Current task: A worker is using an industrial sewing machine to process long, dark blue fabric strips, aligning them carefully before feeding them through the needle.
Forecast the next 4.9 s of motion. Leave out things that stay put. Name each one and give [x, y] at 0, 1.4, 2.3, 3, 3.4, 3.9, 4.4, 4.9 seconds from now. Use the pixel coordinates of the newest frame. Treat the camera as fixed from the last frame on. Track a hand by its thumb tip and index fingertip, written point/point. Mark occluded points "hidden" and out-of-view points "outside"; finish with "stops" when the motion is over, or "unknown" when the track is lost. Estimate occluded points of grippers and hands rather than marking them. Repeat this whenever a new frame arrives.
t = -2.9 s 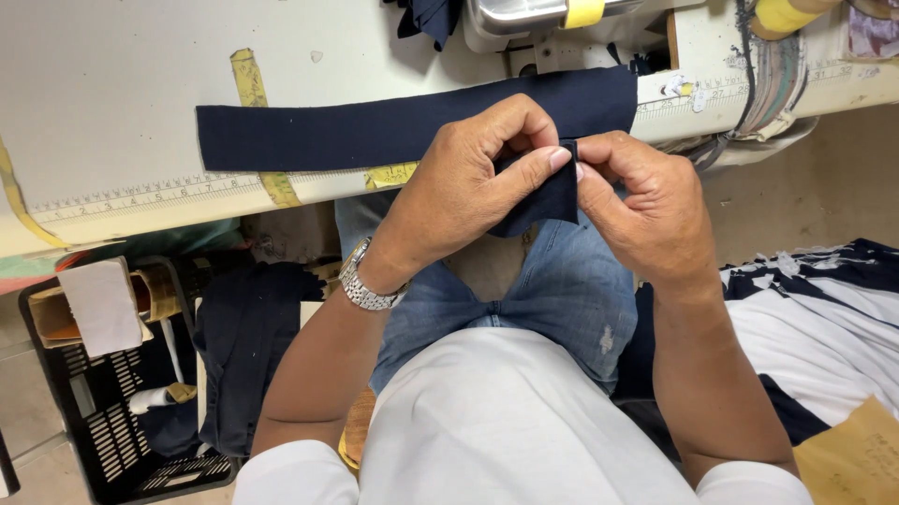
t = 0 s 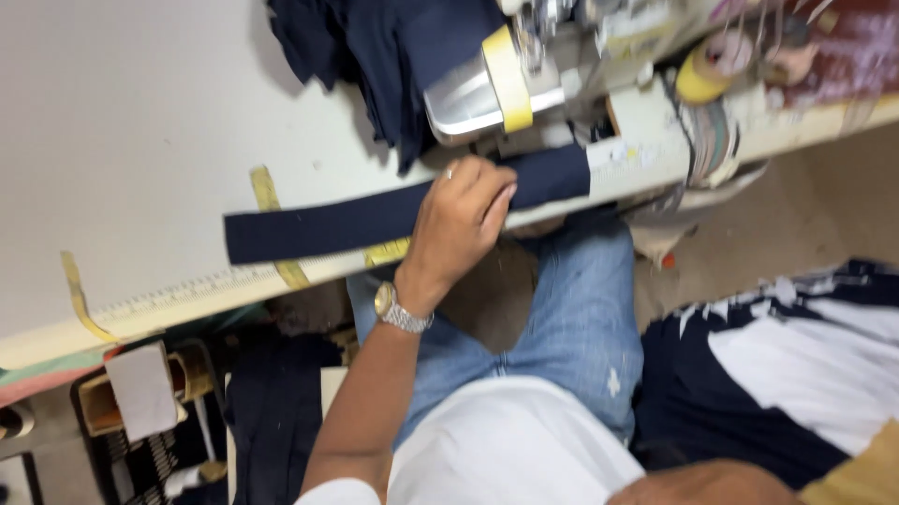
dark blue fabric strip: [400, 215] [422, 203] [484, 290] [488, 277] [510, 201] [514, 107] [453, 42] hidden
dark blue fabric strip: hidden hidden [366, 248] [366, 248] [366, 248] [366, 248] [366, 248] [407, 223]
left hand: [513, 188]/[517, 180] [158, 266]/[130, 237] [499, 256]/[493, 257] [505, 246]/[485, 247] [519, 150]/[522, 141] [515, 77]/[514, 78] [422, 19]/[418, 51] [562, 183]/[564, 181]
right hand: outside [651, 130]/[651, 147] [507, 249]/[494, 242] [514, 272]/[495, 250] [554, 143]/[553, 138] [552, 98]/[567, 89] [592, 146]/[599, 140] [644, 174]/[643, 174]

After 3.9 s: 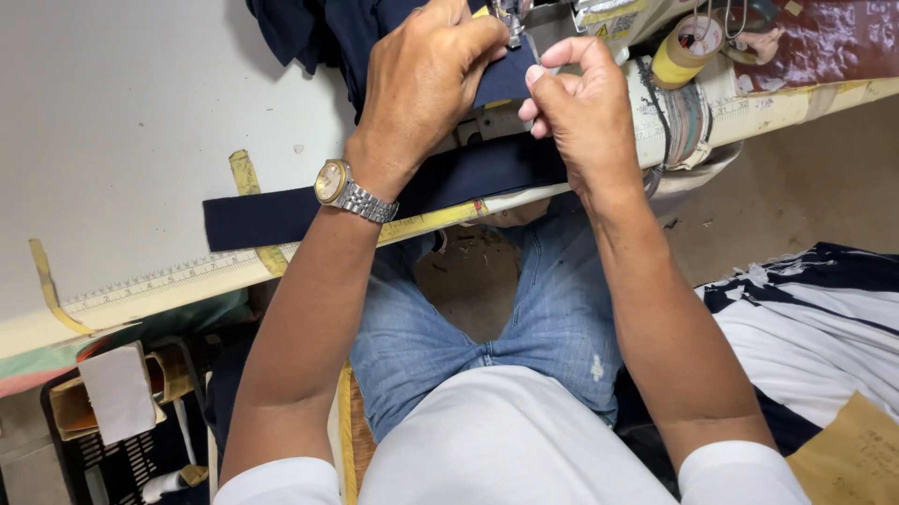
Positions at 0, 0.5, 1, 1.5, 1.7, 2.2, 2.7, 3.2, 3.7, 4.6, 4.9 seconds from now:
dark blue fabric strip: [494, 77] [432, 9] hidden hidden hidden hidden hidden hidden hidden hidden hidden
dark blue fabric strip: [419, 187] [419, 187] [389, 198] [397, 195] [391, 198] [423, 167] [293, 233] [479, 246] [484, 250] [497, 72] hidden
left hand: [494, 45]/[493, 46] outside/[398, 15] [542, 160]/[544, 158] [549, 162]/[544, 167] [529, 160]/[531, 162] [335, 206]/[352, 149] [107, 218]/[97, 208] [495, 210]/[481, 217] [496, 214]/[489, 183] [481, 35]/[487, 35] unknown
right hand: [531, 69]/[545, 61] [571, 119]/[578, 113] [620, 146]/[620, 147] [548, 151]/[570, 177] [534, 143]/[573, 178] [569, 109]/[564, 103] [532, 153]/[527, 166] [511, 213]/[495, 206] [510, 214]/[491, 219] [532, 61]/[546, 63] [564, 89]/[573, 82]

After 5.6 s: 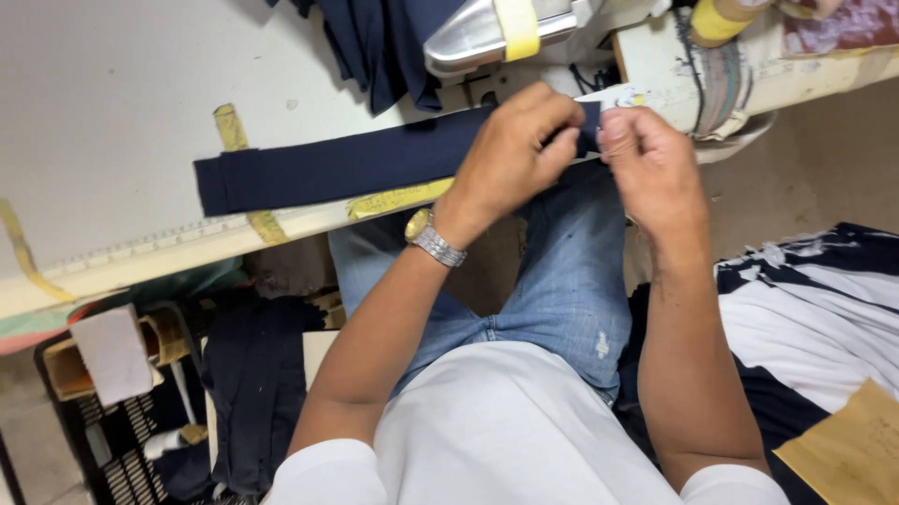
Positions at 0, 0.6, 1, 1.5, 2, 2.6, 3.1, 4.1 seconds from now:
dark blue fabric strip: [407, 156] [340, 167] [511, 215] [510, 215] [528, 135] [527, 16] outside hidden
dark blue fabric strip: hidden hidden [364, 173] [364, 173] [364, 173] [364, 173] [364, 173] [420, 155]
left hand: [568, 135]/[570, 129] [73, 202]/[11, 193] [514, 180]/[508, 179] [510, 175]/[500, 182] [527, 86]/[539, 73] outside [493, 2]/outside [577, 131]/[577, 143]
right hand: [608, 117]/[602, 131] [632, 96]/[645, 113] [534, 174]/[518, 172] [536, 182]/[518, 177] [564, 81]/[559, 81] [567, 7]/[581, 3] [651, 90]/[654, 84] [601, 128]/[586, 122]

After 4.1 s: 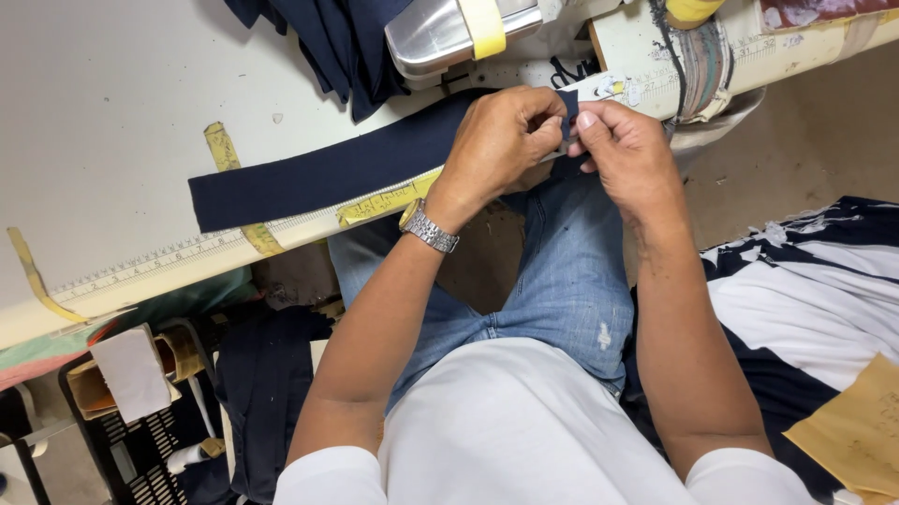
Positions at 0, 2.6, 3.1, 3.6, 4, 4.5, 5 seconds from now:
dark blue fabric strip: [393, 159] [317, 172] [445, 211] [459, 212] [464, 215] [481, 21] outside
left hand: [553, 124]/[553, 137] [85, 171]/[95, 148] [476, 171]/[466, 176] [490, 179]/[481, 156] [488, 177]/[484, 155] outside [417, 19]/[415, 15]

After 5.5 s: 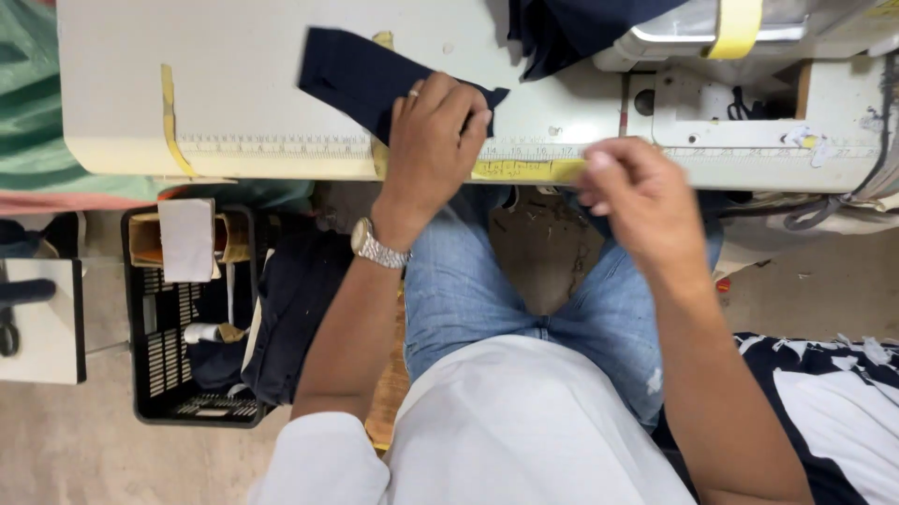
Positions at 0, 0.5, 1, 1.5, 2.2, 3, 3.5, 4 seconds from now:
dark blue fabric strip: [379, 87] [551, 118] [630, 134] [678, 211] [687, 210] [674, 200] [756, 120] hidden
left hand: [484, 112]/[480, 116] [458, 116]/[478, 59] [302, 73]/[295, 63] [700, 174]/[692, 177] [700, 189]/[691, 189] [672, 162]/[661, 160] [732, 81]/[753, 76] unknown
right hand: [596, 155]/[585, 155] [744, 143]/[725, 133] outside [691, 172]/[679, 169] [675, 192]/[660, 186] [655, 246]/[665, 184] [785, 99]/[771, 108] [802, 14]/[817, 6]

